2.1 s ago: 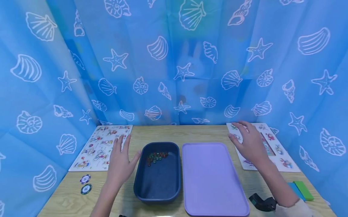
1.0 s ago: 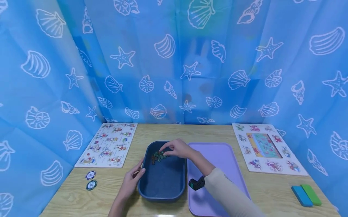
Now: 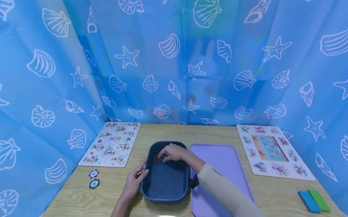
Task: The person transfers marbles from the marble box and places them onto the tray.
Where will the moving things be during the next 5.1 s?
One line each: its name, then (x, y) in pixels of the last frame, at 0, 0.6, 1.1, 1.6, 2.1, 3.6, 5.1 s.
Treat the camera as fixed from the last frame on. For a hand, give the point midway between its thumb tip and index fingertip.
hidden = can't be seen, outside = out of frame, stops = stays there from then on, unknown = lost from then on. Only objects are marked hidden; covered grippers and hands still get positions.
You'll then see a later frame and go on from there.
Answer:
green glass marble: hidden (161, 160) (185, 148) (206, 159) (236, 159) stops
red glass marble: hidden hidden hidden hidden hidden (153, 163) (205, 160)
right hand: (163, 158) (164, 158) (187, 146) (207, 156) (202, 151) (159, 161) (206, 155)

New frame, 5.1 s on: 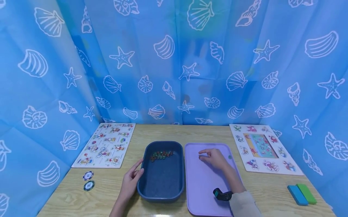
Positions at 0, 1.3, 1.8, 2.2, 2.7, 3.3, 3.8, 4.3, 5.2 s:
red glass marble: (200, 157) (231, 160) stops
red and green glass marble: hidden hidden (154, 156) (155, 152) (188, 145) (200, 154) (225, 164) stops
right hand: (201, 153) (160, 152) (160, 156) (161, 151) (191, 146) (202, 154) (184, 143) (162, 148) (163, 155)

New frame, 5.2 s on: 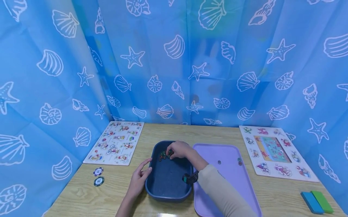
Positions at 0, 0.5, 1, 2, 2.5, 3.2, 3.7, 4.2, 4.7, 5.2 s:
green glass marble: (169, 157) (168, 155) (188, 144) (240, 165) stops
dark glass marble: hidden hidden hidden hidden hidden (162, 157) (165, 152) (207, 149) (215, 161) (224, 161)
right hand: (171, 155) (170, 152) (189, 142) (205, 149) (172, 147) (167, 155) (168, 150) (201, 147) (211, 158) (196, 148)

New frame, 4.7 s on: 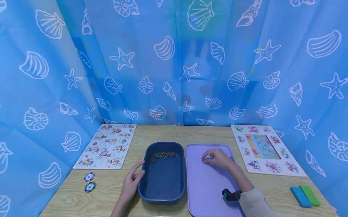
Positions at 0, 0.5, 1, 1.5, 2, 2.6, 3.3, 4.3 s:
dark glass marble: (204, 161) (229, 161) stops
green glass marble: hidden hidden hidden hidden (158, 157) (157, 151) (202, 157) hidden
right hand: (204, 158) (189, 149) (163, 149) (162, 153) (163, 155) (165, 148) (203, 155) (194, 149)

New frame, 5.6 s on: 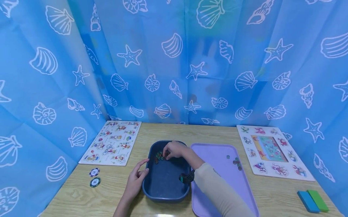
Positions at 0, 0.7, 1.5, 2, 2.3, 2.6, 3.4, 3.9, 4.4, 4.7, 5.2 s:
red glass marble: (165, 157) (183, 146) (210, 161) (237, 168) stops
green glass marble: hidden hidden hidden hidden hidden hidden (162, 157) (174, 150) (204, 160) (207, 162) (219, 163)
right hand: (168, 156) (184, 145) (209, 158) (190, 148) (172, 148) (166, 153) (164, 154) (177, 148) (204, 158) (207, 160) (186, 149)

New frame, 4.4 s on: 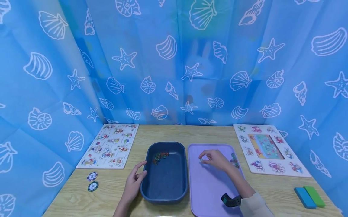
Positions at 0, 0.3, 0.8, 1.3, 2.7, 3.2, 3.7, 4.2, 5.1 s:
green glass marble: (201, 160) (204, 162) (216, 162) (229, 162) stops
green glass marble: hidden hidden hidden hidden (170, 154) (206, 159) (214, 164) stops
right hand: (202, 158) (205, 160) (183, 149) (161, 151) (173, 152) (206, 157) (207, 157) (177, 149) (159, 160)

